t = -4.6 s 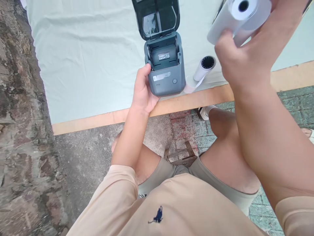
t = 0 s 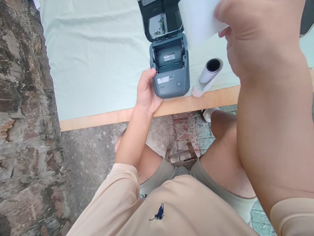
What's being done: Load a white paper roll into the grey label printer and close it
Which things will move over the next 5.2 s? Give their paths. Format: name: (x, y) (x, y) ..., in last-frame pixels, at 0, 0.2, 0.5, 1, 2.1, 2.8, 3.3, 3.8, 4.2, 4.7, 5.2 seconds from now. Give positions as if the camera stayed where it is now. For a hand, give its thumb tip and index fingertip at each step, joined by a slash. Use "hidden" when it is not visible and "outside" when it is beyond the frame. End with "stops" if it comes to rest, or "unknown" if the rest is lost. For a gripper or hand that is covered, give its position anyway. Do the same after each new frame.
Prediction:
grey label printer: (170, 66) (171, 67) (171, 67) (173, 67) (172, 68) (173, 70) (171, 69) (176, 70) (173, 71) (171, 72) (173, 73)
white paper roll with wide black core: (209, 71) (209, 71) (209, 71) (209, 71) (218, 53) (178, 65) (173, 67) (177, 71) (175, 92) (171, 93) (174, 94)
white paper roll with narrow core: (201, 18) (209, 27) (218, 36) (222, 33) stops
left hand: (154, 67)/(166, 65) (153, 67)/(165, 67) (155, 68)/(167, 65) (155, 68)/(169, 63) (156, 68)/(166, 65) (162, 71)/(168, 62) (160, 68)/(165, 65) (169, 79)/(168, 63) (164, 75)/(167, 56) (156, 70)/(161, 60) (152, 69)/(162, 69)

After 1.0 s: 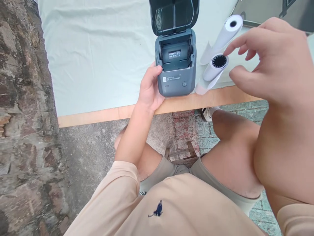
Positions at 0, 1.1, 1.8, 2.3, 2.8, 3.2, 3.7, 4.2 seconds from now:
grey label printer: (176, 63) (174, 64) (176, 67) (173, 65) (179, 66) (176, 67) (173, 68) (176, 69)
white paper roll with wide black core: (215, 67) (224, 48) (180, 61) (176, 64) (179, 67) (176, 89) (172, 90) (176, 91)
left hand: (157, 64)/(171, 59) (157, 63)/(169, 61) (164, 67)/(171, 58) (162, 64)/(168, 60) (171, 76)/(170, 59) (166, 71)/(169, 51) (158, 66)/(163, 55) (154, 65)/(165, 65)
right hand: (237, 70)/(223, 57) (218, 67)/(226, 46) (185, 66)/(176, 50) (181, 74)/(180, 73) unknown

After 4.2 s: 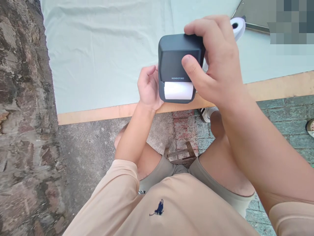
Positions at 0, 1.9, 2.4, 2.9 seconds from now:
white paper roll with wide black core: (178, 90) (189, 63) (249, 40) (304, 19)
left hand: (158, 63)/(168, 63) (167, 65)/(179, 62) (156, 61)/(172, 57) (159, 60)/(172, 57)
right hand: (185, 60)/(181, 37) (191, 67)/(183, 45) unknown

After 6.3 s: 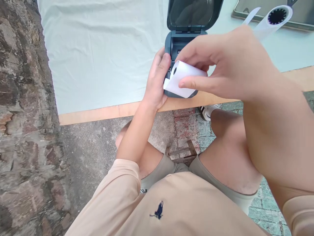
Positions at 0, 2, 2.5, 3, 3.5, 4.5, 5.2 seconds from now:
grey label printer: (184, 56) (186, 63) (181, 61) (180, 61) (185, 64) (181, 61) (179, 61)
white paper roll with narrow core: (187, 77) (183, 83) (178, 83) (178, 80) (186, 61) (248, 18) (214, 55)
left hand: (165, 51)/(173, 47) (179, 73)/(172, 43) (169, 56)/(172, 50) (162, 59)/(173, 60) (169, 59)/(177, 59) (163, 56)/(178, 56) (162, 55)/(178, 54)
right hand: (180, 82)/(179, 66) (218, 16)/(196, 24) (182, 66)/(191, 25) (192, 66)/(193, 11) outside/(221, 26) outside/(222, 14) (206, 71)/(213, 51)

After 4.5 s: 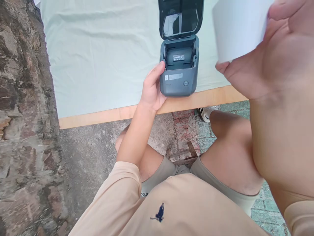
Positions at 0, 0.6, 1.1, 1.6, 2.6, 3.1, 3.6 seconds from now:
grey label printer: (179, 66) (178, 65) (178, 65) (180, 65) (181, 66) (185, 66) (183, 69)
white paper roll with wide black core: (258, 33) (258, 33) (258, 33) (229, 46) (183, 66) (186, 87) (184, 87)
white paper roll with narrow core: (239, 28) (210, 59) stops
left hand: (163, 61)/(176, 60) (161, 60)/(176, 59) (163, 59)/(176, 62) (163, 60)/(174, 63) (177, 71)/(176, 59) (177, 67)/(177, 56) (166, 62)/(175, 62)
right hand: (259, 9)/(216, 23) (204, 74)/(210, 56) (266, 47)/(296, 1) unknown

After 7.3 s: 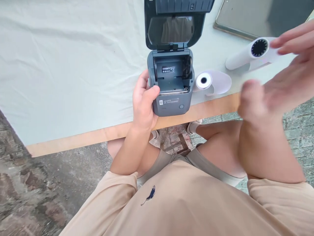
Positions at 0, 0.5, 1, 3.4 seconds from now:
grey label printer: (171, 81) (170, 80) (170, 82) (177, 86)
white paper roll with narrow core: (203, 83) (204, 82) hidden (179, 107)
left hand: (158, 81)/(159, 69) (158, 84)/(156, 70) (159, 86)/(156, 70) (154, 82)/(165, 74)
right hand: (249, 67)/(281, 30) (201, 88)/(203, 76) unknown

